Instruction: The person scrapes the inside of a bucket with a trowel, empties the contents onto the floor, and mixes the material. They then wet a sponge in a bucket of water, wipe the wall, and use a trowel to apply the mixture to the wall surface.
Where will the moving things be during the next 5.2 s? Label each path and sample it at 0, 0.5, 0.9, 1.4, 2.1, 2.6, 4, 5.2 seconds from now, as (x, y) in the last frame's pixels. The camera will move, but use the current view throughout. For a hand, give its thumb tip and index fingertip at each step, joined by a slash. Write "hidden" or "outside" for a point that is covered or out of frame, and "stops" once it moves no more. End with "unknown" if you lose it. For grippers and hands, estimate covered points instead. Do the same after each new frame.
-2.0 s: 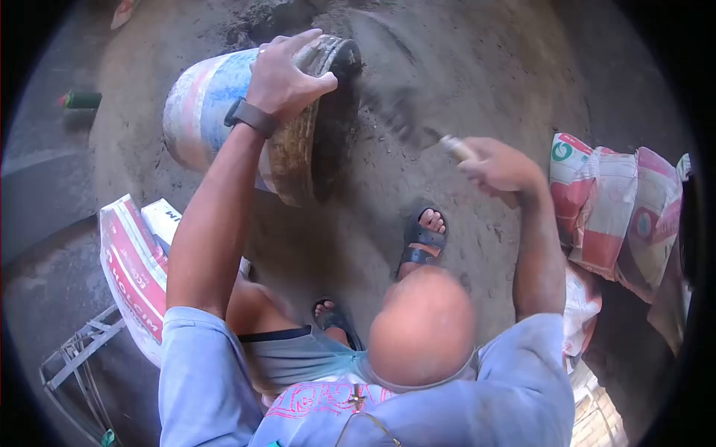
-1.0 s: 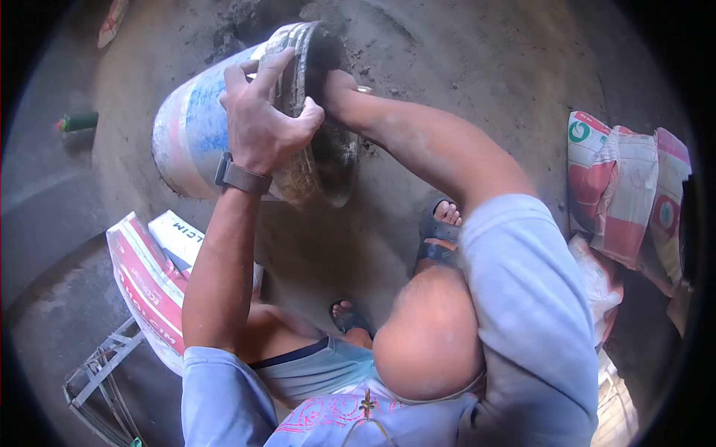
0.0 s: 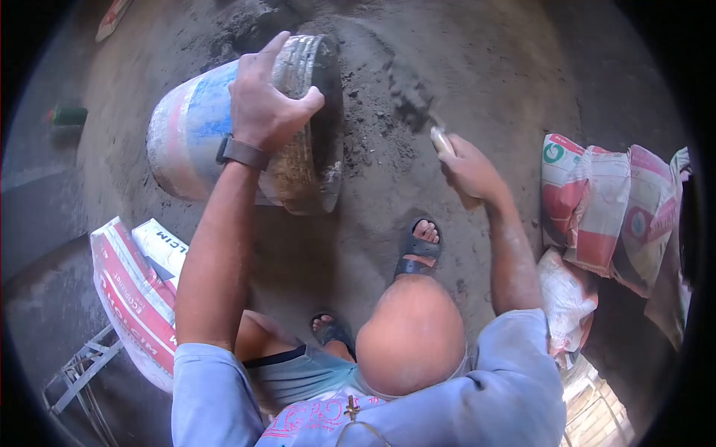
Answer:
white and blue plastic bucket: (248, 127) (249, 132) (250, 133) (247, 125) (243, 137) (242, 137) (212, 110) (202, 174)
wooden-handled metal trowel: (431, 121) (435, 113) (395, 118) (354, 134) (350, 132) (352, 176) (460, 151) (295, 152)
left hand: (311, 90)/(291, 37) (308, 91)/(286, 36) (308, 88)/(289, 32) (311, 90)/(294, 39) (311, 109)/(293, 52) (312, 114)/(298, 57) (150, 142)/(118, 113) (243, 152)/(201, 120)
right hand: (437, 156)/(435, 153) (426, 142)/(434, 132) (416, 158)/(414, 140) (372, 151)/(376, 151) (372, 156)/(372, 152) (384, 202)/(378, 194) (449, 189)/(453, 188) (329, 160)/(326, 157)

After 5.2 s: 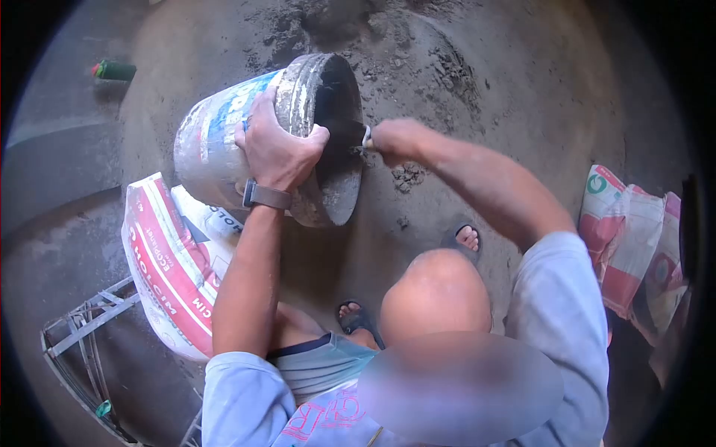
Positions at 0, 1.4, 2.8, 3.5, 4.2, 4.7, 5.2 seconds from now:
white and blue plastic bucket: (271, 141) (280, 136) (288, 130) (287, 134) (284, 141) (284, 140) (304, 137)
wooden-handled metal trowel: (360, 136) (337, 134) (356, 144) (369, 166) (365, 209) (379, 173) (347, 94)
right hand: (393, 151)/(390, 147) (347, 140)/(345, 137) (364, 147)/(370, 150) (398, 188)/(391, 187) (381, 230)/(388, 219) (391, 198)/(398, 195) (354, 116)/(360, 108)

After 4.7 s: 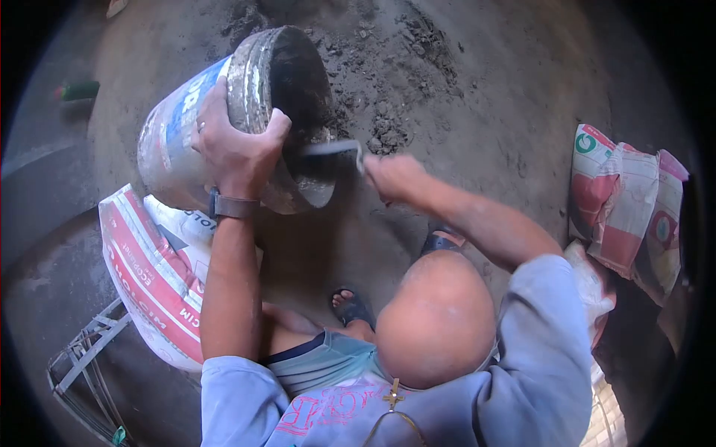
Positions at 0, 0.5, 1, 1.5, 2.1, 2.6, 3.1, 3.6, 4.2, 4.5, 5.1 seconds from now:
white and blue plastic bucket: (239, 125) (261, 118) (271, 114) (281, 109) (276, 105) (271, 111) (265, 116) (270, 108) (256, 99) (252, 101) (256, 91)
wooden-handled metal trowel: (354, 150) (308, 69) (324, 121) (293, 114) (301, 114) (302, 119) (307, 117) (362, 128) (334, 116) (303, 119) (323, 112)
right hand: (370, 175)/(376, 170) (318, 91)/(325, 82) (336, 139)/(339, 138) (305, 128)/(306, 129) (310, 130)/(309, 129) (311, 132)/(313, 133) (323, 138)/(324, 128) (378, 165)/(379, 137) (351, 145)/(356, 123) (307, 142)/(296, 116) (322, 130)/(318, 100)

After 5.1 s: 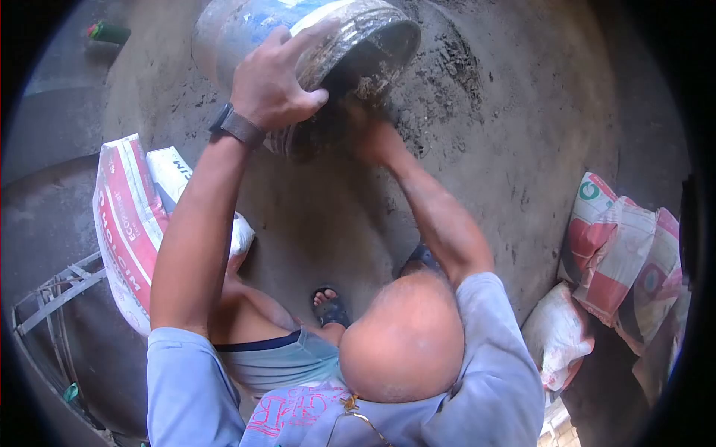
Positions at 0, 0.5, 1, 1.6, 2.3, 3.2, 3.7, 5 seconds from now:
white and blue plastic bucket: (304, 60) (314, 60) (304, 47) (307, 55) (328, 57) (343, 60) (346, 60) (366, 5)
wooden-handled metal trowel: (351, 105) (361, 67) (360, 64) (369, 104) (341, 112) (365, 149) (471, 160) (493, 160)
left hand: (312, 80)/(334, 20) (316, 88)/(338, 26) (318, 88)/(333, 25) (311, 97)/(322, 35) (303, 97)/(320, 39) (323, 82)/(307, 23) (309, 92)/(277, 60) (343, 120)/(346, 91)
right hand: (347, 122)/(349, 92) (366, 76)/(378, 63) (352, 87)/(348, 69) (359, 122)/(355, 103) (327, 100)/(324, 77) (403, 193)/(392, 179) (478, 221)/(480, 213) (480, 212)/(480, 205)

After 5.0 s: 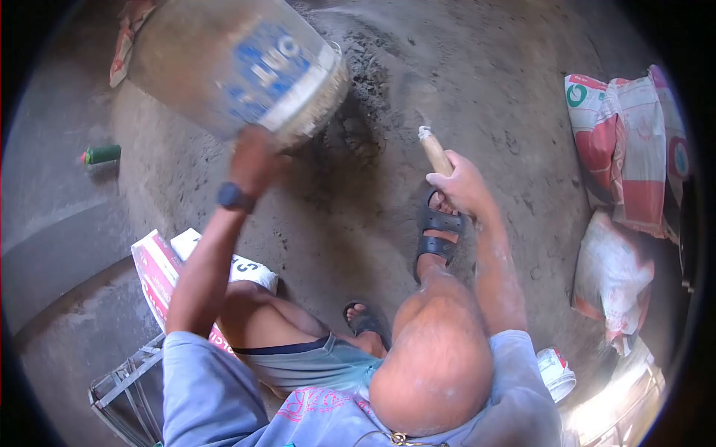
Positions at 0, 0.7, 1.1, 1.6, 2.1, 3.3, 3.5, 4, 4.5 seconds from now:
white and blue plastic bucket: (241, 67) (272, 107) (291, 115) (316, 114) (320, 103) (311, 105) (307, 109) (305, 109) (299, 115)
wooden-handled metal trowel: (423, 123) (460, 103) (325, 63) (350, 79) (343, 125) (351, 163) (376, 126) (356, 207) (363, 206)
left hand: (280, 161)/(268, 139) (214, 77)/(203, 64) (291, 63)/(276, 27) (346, 53)/(338, 25) (354, 38)/(347, 21) (348, 51)/(335, 24) (346, 52)/(334, 22) (346, 55)/(334, 25) (346, 65)/(336, 31)
right hand: (434, 180)/(436, 173) (457, 158)/(466, 135) (370, 73)/(365, 59) (364, 124)/(360, 113) (339, 141)/(337, 126) (355, 178)/(370, 187) (370, 158)/(391, 165) (376, 236)/(376, 230) (380, 226)/(386, 222)

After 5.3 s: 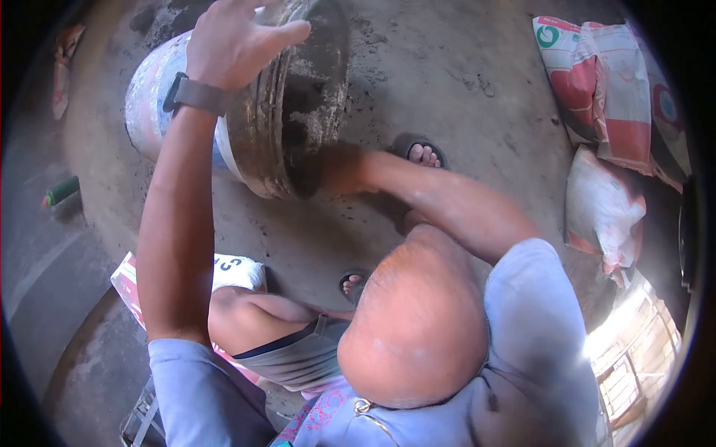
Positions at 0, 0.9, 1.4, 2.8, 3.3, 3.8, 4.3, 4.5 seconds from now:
white and blue plastic bucket: (242, 94) (244, 96) (249, 94) (242, 98) (246, 94) (257, 93) (264, 85) (265, 86)
wooden-handled metal trowel: (313, 165) (302, 161) (302, 135) (303, 130) (302, 146) (287, 126) (300, 137) (287, 149)
left hand: (303, 25)/outside (298, 30)/outside (303, 36)/(279, 2) (296, 31)/outside (298, 33)/(272, 4) (292, 37)/(273, 4) (296, 27)/outside (292, 28)/outside
right hand: (317, 173)/(304, 161) (307, 170)/(308, 160) (322, 159)/(313, 143) (318, 144)/(309, 135) (310, 147)/(299, 131) (288, 154)/(284, 151) (307, 147)/(300, 136) (295, 164)/(289, 150)

